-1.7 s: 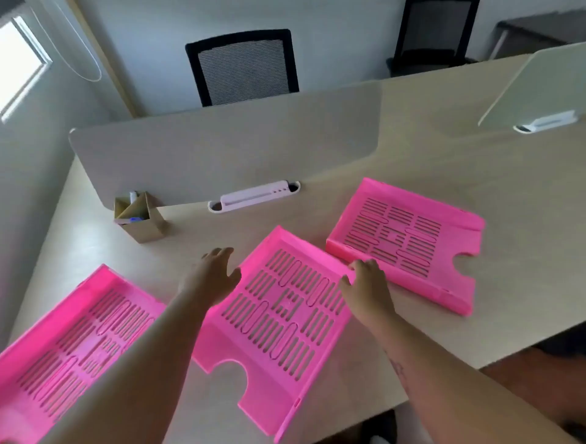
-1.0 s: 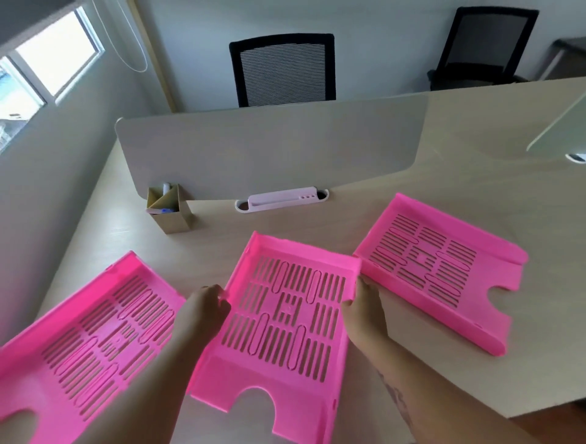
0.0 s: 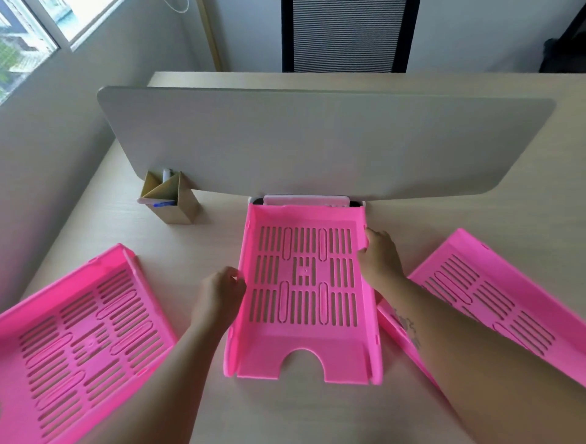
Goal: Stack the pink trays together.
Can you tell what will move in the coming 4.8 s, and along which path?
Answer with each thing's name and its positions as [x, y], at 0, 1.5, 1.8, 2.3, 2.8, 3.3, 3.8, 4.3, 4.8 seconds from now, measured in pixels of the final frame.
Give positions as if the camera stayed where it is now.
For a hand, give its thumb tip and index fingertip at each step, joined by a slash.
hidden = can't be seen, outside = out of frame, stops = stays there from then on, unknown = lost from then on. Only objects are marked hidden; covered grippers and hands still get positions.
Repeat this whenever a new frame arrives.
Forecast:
pink plastic letter tray: [494, 316] [466, 331] [450, 336] [435, 300] [296, 276] [309, 275] stops
pink plastic letter tray: [78, 352] [78, 352] [78, 352] [78, 352] [78, 352] [78, 352] [78, 352] [76, 354] [110, 344]
left hand: [236, 279]/[240, 281] [408, 347]/[396, 354] [450, 379]/[447, 392] [389, 296]/[392, 306] [225, 249]/[223, 252] [239, 245]/[235, 252] [216, 235]/[210, 237] outside outside
right hand: [370, 249]/[369, 226] [539, 317]/[533, 302] [566, 318]/[563, 306] [550, 272]/[537, 270] [377, 258]/[372, 247] [377, 261]/[378, 251] [353, 243]/[372, 219] [135, 299]/[145, 278] [150, 359]/[199, 334]

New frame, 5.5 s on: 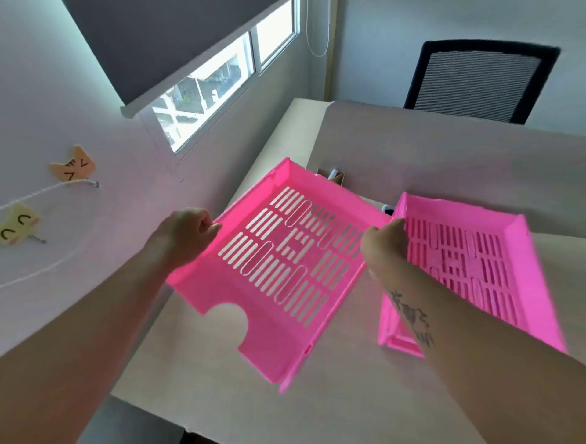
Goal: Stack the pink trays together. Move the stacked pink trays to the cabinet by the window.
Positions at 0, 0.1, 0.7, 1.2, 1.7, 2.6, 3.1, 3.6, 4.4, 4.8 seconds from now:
pink plastic letter tray: [453, 288] [453, 288] [453, 288] [453, 288] [453, 288] [454, 291] [450, 293] [487, 315] outside hidden
pink plastic letter tray: [462, 273] [462, 273] [462, 273] [462, 273] [462, 273] [462, 277] [461, 277] [506, 299] outside hidden
pink plastic letter tray: [282, 264] [324, 254] [554, 276] [524, 268] [508, 266] [489, 263] [499, 265] outside hidden hidden
left hand: [215, 225]/[206, 235] [244, 216]/[234, 227] [405, 249]/[402, 263] [414, 242]/[412, 248] [417, 253]/[432, 274] [424, 303]/[419, 304] [419, 300]/[413, 298] [502, 363]/[468, 343] unknown
right hand: [381, 229]/[400, 223] [417, 221]/[437, 211] [577, 258]/[552, 244] [556, 245]/[546, 232] [558, 264]/[536, 263] [547, 336]/[524, 332] [556, 334]/[524, 331] outside outside unknown

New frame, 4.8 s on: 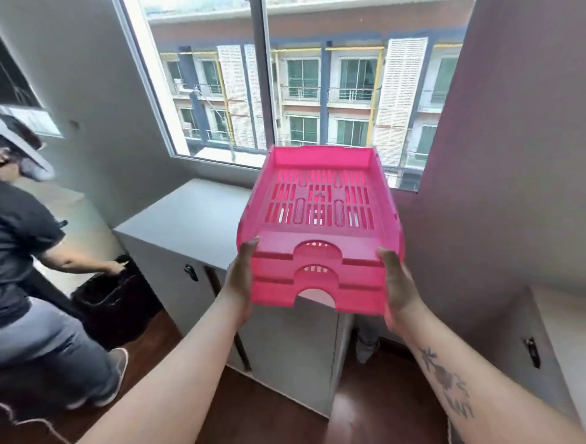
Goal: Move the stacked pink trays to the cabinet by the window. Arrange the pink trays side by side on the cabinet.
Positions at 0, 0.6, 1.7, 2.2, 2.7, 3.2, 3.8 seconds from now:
pink plastic letter tray: [320, 252] [263, 235] [278, 240] [278, 240] [278, 240] [278, 240] [272, 235]
pink plastic letter tray: [320, 230] [260, 216] [275, 219] stops
pink plastic letter tray: [320, 207] [271, 202] [247, 194] [200, 194] [211, 214] [204, 207] [195, 203]
left hand: [261, 236]/[277, 241] [205, 201]/[220, 210] [186, 172]/[193, 176] [144, 171]/[150, 170] [156, 191]/[162, 189] [166, 164]/[169, 163] [232, 201]/[238, 207]
right hand: [379, 244]/[365, 244] [273, 217]/[277, 219] [261, 178]/[258, 179] [200, 179]/[204, 179] [210, 204]/[225, 194] [215, 179]/[231, 174] [300, 217]/[305, 213]

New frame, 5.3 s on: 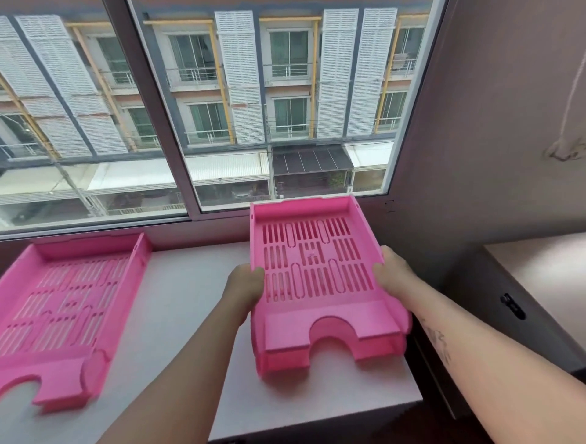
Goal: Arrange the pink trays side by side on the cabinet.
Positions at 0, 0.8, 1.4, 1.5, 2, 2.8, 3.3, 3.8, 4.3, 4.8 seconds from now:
pink plastic letter tray: [318, 291] [309, 306] [309, 306] [309, 306] [309, 306] [309, 306] [309, 306] [319, 288] [325, 282] [340, 291]
pink plastic letter tray: [317, 270] [317, 271] [302, 285] [282, 283] [152, 300] [184, 314] [177, 315] [196, 305] [198, 300] [199, 301]
left hand: [255, 273]/[268, 280] [251, 277]/[263, 285] [234, 267]/[243, 279] [213, 265]/[224, 277] [78, 289]/[85, 296] [119, 316]/[119, 305] [187, 350]/[189, 313] [235, 349]/[231, 316] [244, 335]/[237, 303] [291, 343]/[256, 301]
right hand: [381, 265]/[372, 262] [386, 260]/[375, 262] [381, 300]/[371, 292] [362, 296]/[359, 286] [225, 293]/[221, 292] [258, 309]/[263, 303] [269, 301]/[284, 283] [312, 329]/[318, 298] [322, 303]/[329, 278] [389, 281]/[403, 276]

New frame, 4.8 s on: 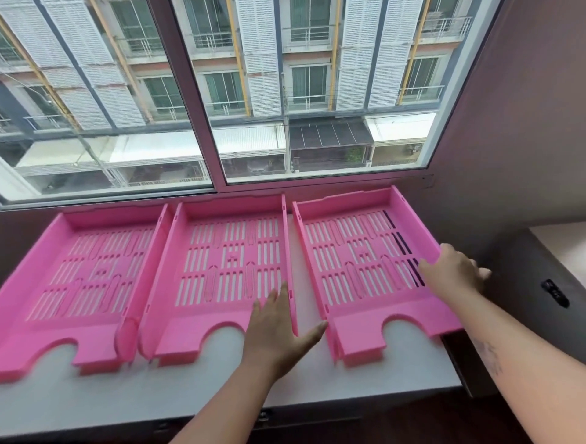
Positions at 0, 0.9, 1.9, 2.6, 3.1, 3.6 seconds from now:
pink plastic letter tray: [371, 270] [348, 262] [353, 261] [353, 261] [341, 266] [320, 273]
pink plastic letter tray: [229, 275] [223, 273] [214, 276] [195, 275] [201, 277] [200, 281]
pink plastic letter tray: [89, 286] [89, 286] [89, 286] [86, 286] [76, 287] [57, 295]
left hand: [325, 322]/[285, 277] [303, 304]/[276, 275] [229, 293]/[208, 268] [144, 317]/[133, 286] [141, 320]/[127, 294] [140, 355]/[79, 327]
right hand: [428, 262]/[443, 257] [407, 263]/[400, 259] [313, 255]/[324, 242] [153, 360]/[180, 303] [275, 298]/[294, 268] [262, 329]/[317, 291]

